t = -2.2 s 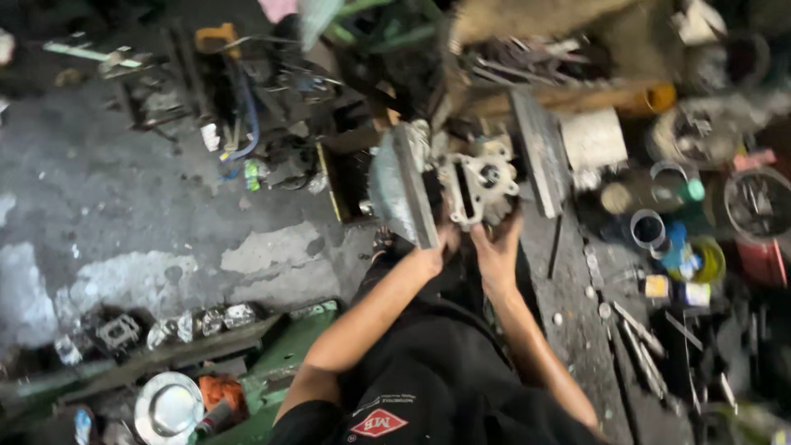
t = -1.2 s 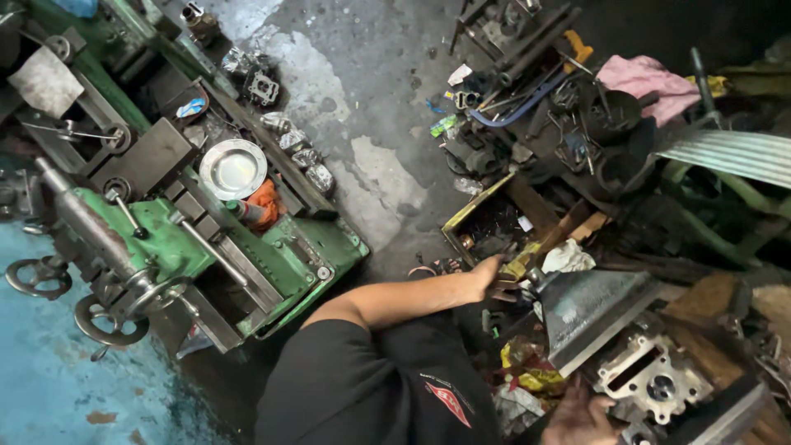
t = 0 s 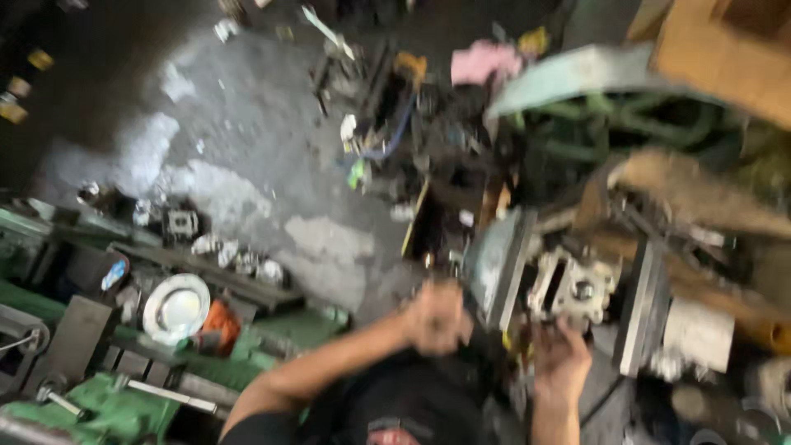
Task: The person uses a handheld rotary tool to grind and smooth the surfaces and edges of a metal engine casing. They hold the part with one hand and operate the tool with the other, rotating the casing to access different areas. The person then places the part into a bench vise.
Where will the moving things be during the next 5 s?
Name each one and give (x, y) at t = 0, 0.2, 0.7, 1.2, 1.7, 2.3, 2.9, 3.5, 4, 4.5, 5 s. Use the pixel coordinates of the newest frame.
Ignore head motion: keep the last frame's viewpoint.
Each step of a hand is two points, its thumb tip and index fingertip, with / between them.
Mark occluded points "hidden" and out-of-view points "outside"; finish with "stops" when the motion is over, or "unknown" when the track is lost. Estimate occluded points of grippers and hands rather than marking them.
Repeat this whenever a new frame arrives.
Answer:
silver metal engine casing: (572, 288) (581, 285) (571, 296) (558, 301) (569, 307) (573, 313) (563, 310) (557, 272) (555, 271) (564, 271) (550, 269)
steel vise handle bar: (459, 285) (454, 288) hidden hidden hidden hidden hidden (484, 197) (441, 212) (449, 219) (444, 272)
left hand: (457, 305)/(457, 315) (451, 372)/(438, 357) (473, 274)/(477, 286) (468, 313)/(461, 328) (476, 297)/(468, 295) (486, 318)/(483, 336) (489, 332)/(486, 320) (479, 177)/(505, 211) (471, 275)/(461, 267) (491, 180)/(499, 204) (467, 353)/(462, 352)
right hand: (564, 325)/(567, 312) (572, 322)/(572, 305) (573, 334)/(554, 322) (562, 357)/(549, 344) (575, 360)/(574, 329) (573, 363)/(572, 337) (589, 361)/(567, 351) (580, 338)/(571, 322) (568, 330)/(564, 316) (581, 316)/(569, 303) (570, 305)/(565, 301)

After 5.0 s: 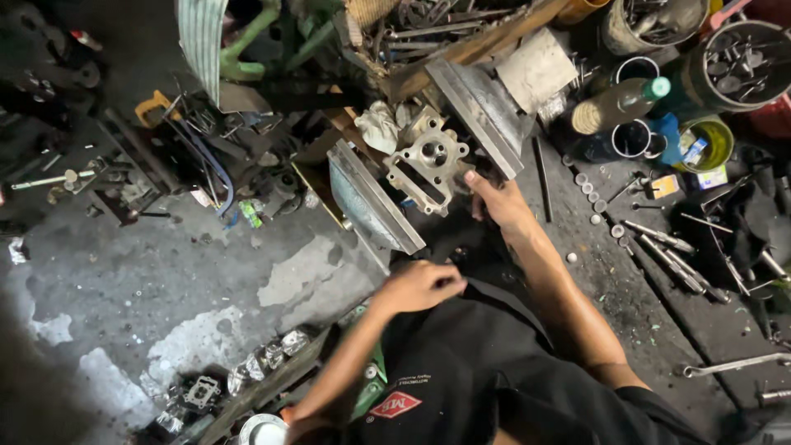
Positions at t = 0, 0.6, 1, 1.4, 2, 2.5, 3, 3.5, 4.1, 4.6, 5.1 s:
silver metal engine casing: (428, 166) (429, 156) (440, 150) (442, 157) (461, 159) (447, 158) (480, 144) (484, 141) (480, 139) (458, 147) (450, 147)
steel vise handle bar: (371, 253) (345, 211) (326, 181) (343, 197) (365, 218) (381, 235) (367, 206) (352, 173) (351, 192) (336, 188) (384, 228)
left hand: (449, 286)/(447, 287) (382, 182)/(390, 184) (222, 111)/(277, 92) (431, 240)/(422, 233) (292, 138)/(312, 159) (446, 282)/(433, 280) (414, 190)/(408, 197) (295, 99)/(312, 117) (428, 238)/(422, 233) (346, 131)/(363, 148) (465, 261)/(453, 260)
right hand: (467, 175)/(464, 173) (465, 181)/(461, 177) (467, 177)/(465, 180) (467, 182)/(467, 174) (477, 178)/(480, 159) (477, 169)/(476, 160) (500, 168)/(504, 160) (491, 170)/(502, 152) (491, 165)/(498, 148) (481, 168)/(487, 148) (474, 175)/(479, 149)

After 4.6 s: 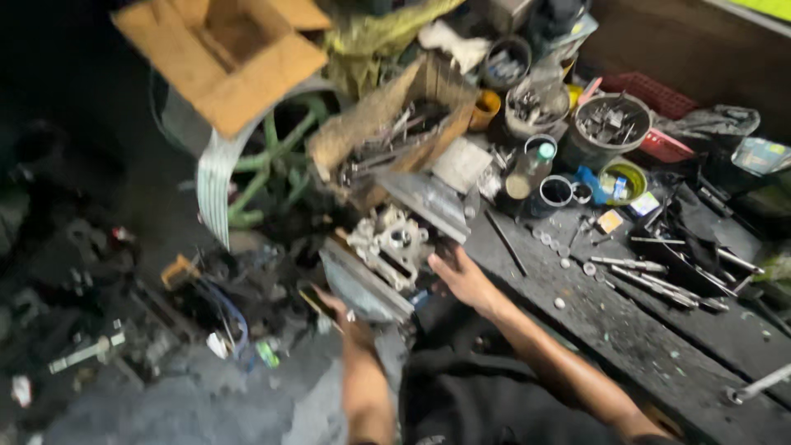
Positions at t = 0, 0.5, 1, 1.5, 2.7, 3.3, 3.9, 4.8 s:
silver metal engine casing: (391, 247) (389, 250) (394, 249) (397, 257) (384, 257) (412, 214) stops
steel vise handle bar: (321, 309) (372, 335) (362, 334) (353, 332) hidden hidden hidden hidden
left hand: (321, 258)/(338, 269) (453, 347)/(445, 350) (414, 317)/(433, 316) (324, 267)/(339, 256) (414, 351)/(422, 331) (397, 293)/(390, 311) (388, 253)/(380, 249) (394, 262)/(391, 247)
right hand: (432, 259)/(436, 242) (428, 265)/(429, 245) (435, 270)/(444, 248) (432, 270)/(437, 250) (424, 283)/(419, 272) (447, 332)/(436, 331) (464, 353)/(454, 356) (412, 292)/(408, 291)

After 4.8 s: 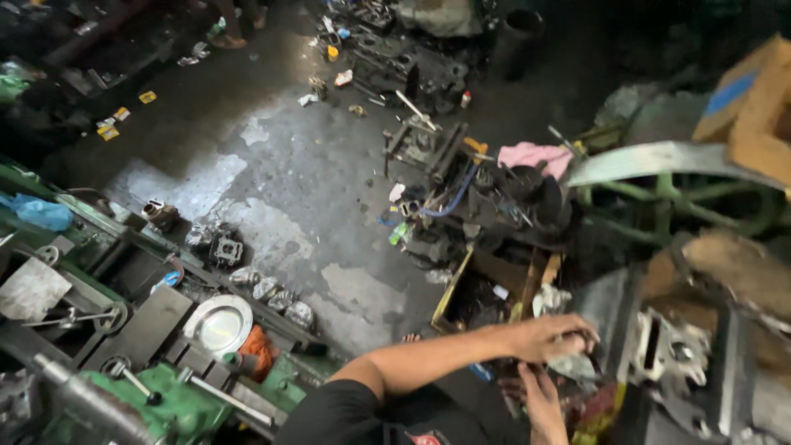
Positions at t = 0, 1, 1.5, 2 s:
left hand: (579, 345)/(593, 337) (456, 326)/(464, 321) (480, 363)/(474, 362) (504, 400)/(509, 400)
right hand: (524, 366)/(520, 360) (492, 325)/(484, 321) (515, 383)/(511, 377) outside

